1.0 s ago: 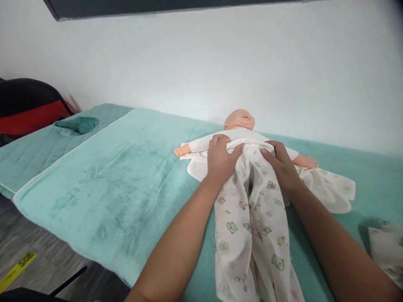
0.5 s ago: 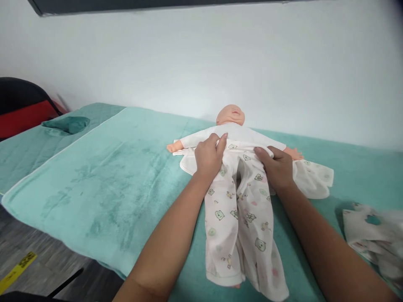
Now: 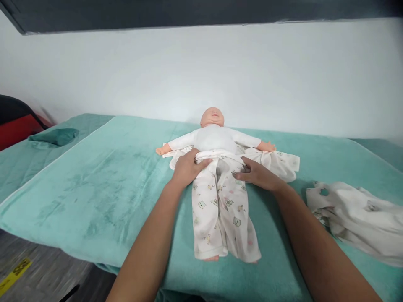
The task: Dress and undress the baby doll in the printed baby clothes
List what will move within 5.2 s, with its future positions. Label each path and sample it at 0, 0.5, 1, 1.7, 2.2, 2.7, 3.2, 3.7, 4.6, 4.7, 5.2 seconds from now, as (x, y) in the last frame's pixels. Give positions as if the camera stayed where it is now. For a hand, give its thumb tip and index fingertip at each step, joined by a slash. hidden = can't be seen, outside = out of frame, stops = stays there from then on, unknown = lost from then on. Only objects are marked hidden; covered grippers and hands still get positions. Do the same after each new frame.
white baby pants with green and pink print: (223, 205) (221, 206) (221, 210) (221, 217) (221, 209) (221, 204) (226, 227) (215, 244) hidden hidden hidden
left hand: (211, 159)/(202, 160) (202, 168)/(196, 173) (213, 193)/(201, 177) (218, 277)/(206, 198) (222, 254)/(213, 194) (220, 238)/(210, 191) (213, 261)/(218, 228) outside/(206, 276) unknown
right hand: (233, 175)/(234, 169) (235, 172)/(243, 180) (230, 194)/(238, 187) (236, 271)/(238, 200) (224, 247)/(237, 198) (223, 230)/(232, 204) (240, 248)/(235, 231) (265, 255)/(254, 235) unknown

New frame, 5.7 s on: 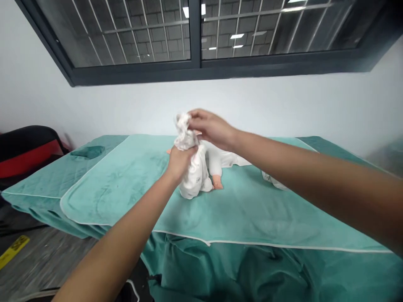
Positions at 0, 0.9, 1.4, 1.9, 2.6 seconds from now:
baby doll: (213, 156) (206, 146) (173, 140) (160, 144) (160, 144)
white baby pants with green and pink print: (192, 164) (184, 180) (184, 180) (184, 180) (207, 183)
white baby shirt with green and pink print: (232, 159) (232, 159) (232, 159) (232, 159) (215, 164)
left hand: (199, 146)/(192, 132) (201, 145)/(204, 148) (164, 140)/(170, 143) (145, 151)/(144, 152) (198, 167)/(205, 157)
right hand: (183, 121)/(185, 121) (203, 131)/(207, 134) (171, 128)/(175, 131) (181, 137)/(185, 142) (209, 176)/(210, 176)

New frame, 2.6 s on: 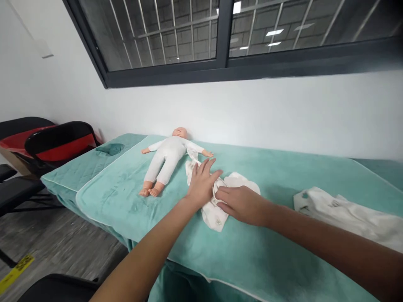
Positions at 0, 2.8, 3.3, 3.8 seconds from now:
white baby shirt with teal print: (349, 216) (358, 201) (373, 166) (229, 178)
left hand: (209, 184)/(220, 173) (256, 206)/(267, 203) (270, 199)/(264, 186) (244, 180)/(243, 177)
right hand: (221, 200)/(222, 200) (376, 229)/(370, 216) (382, 150)/(371, 148) (278, 197)/(270, 180)

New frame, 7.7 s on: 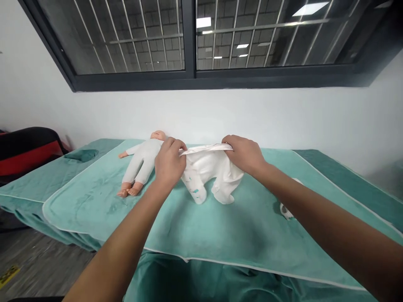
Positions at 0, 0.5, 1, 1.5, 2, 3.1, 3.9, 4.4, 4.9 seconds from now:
white baby shirt with teal print: (209, 168) (216, 171) (212, 184) (208, 183) (208, 180) (208, 178) stops
left hand: (179, 155)/(185, 151) (176, 154)/(182, 148) (173, 156)/(170, 154) (195, 172)/(199, 169) (198, 164)/(197, 156) (202, 159)/(195, 155) (200, 168)/(197, 162) (180, 194)/(189, 185) (182, 188)/(185, 190)
right hand: (229, 147)/(224, 147) (248, 151)/(242, 148) (244, 163)/(239, 166) (216, 170)/(212, 167) (211, 167)/(216, 156) (210, 162)/(216, 157) (209, 171)/(215, 164) (206, 178)/(207, 170) (196, 163)/(194, 163)

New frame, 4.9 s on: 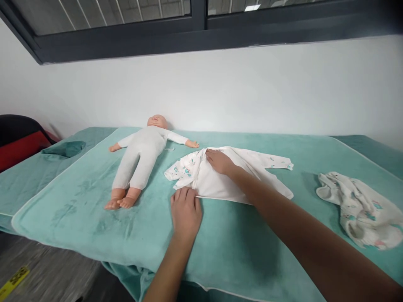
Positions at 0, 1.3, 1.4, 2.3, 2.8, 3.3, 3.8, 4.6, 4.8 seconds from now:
left hand: (195, 196)/(198, 197) (192, 199)/(199, 202) (193, 199)/(199, 203) (188, 201)/(196, 204) (178, 179)/(172, 176) (163, 169)/(166, 157) (172, 169)/(175, 163) stops
right hand: (208, 157)/(204, 156) (205, 158)/(202, 159) (204, 157)/(200, 154) (199, 169)/(199, 163) (194, 194)/(191, 184) (204, 180)/(205, 168) (259, 155)/(254, 152) (282, 155)/(282, 149) (271, 161)/(266, 157)

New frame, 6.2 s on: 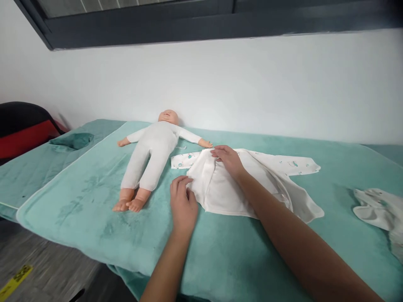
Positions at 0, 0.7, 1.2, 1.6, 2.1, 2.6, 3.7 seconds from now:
baby doll: (157, 140) (157, 140) (154, 134) (210, 134) (256, 166) (250, 166) (248, 173)
white baby shirt with teal print: (242, 185) (250, 188) (250, 188) (250, 188) (250, 188) (250, 188) (217, 184)
left hand: (187, 192)/(194, 181) (140, 191)/(139, 183) (140, 191)/(142, 183) (200, 233)/(199, 208) (274, 271)/(261, 237) (234, 223)/(229, 204) (200, 156)/(200, 160)
right hand: (215, 150)/(214, 149) (172, 125)/(184, 121) (164, 116)/(162, 121) (221, 102)/(212, 112) (260, 133)/(243, 133) (255, 126)/(256, 121) (204, 150)/(211, 151)

